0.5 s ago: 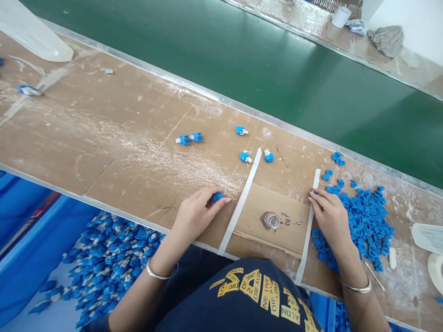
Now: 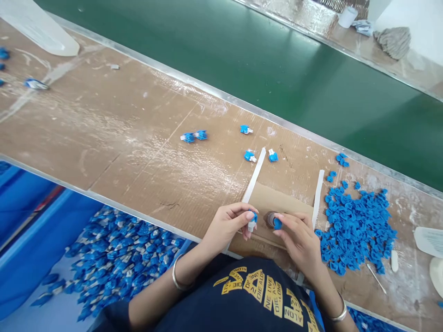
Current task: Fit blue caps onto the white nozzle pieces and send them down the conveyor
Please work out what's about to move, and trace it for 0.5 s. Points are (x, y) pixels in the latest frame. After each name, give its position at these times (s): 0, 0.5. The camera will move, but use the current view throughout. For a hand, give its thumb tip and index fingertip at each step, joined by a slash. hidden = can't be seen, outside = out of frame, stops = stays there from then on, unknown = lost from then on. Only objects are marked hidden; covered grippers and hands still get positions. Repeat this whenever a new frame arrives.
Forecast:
blue and white nozzle piece: (253, 221) (273, 238)
small blue cap: (277, 223) (285, 235)
left hand: (257, 213)/(257, 215) (272, 229)/(271, 227)
right hand: (278, 232)/(276, 219) (289, 244)/(288, 234)

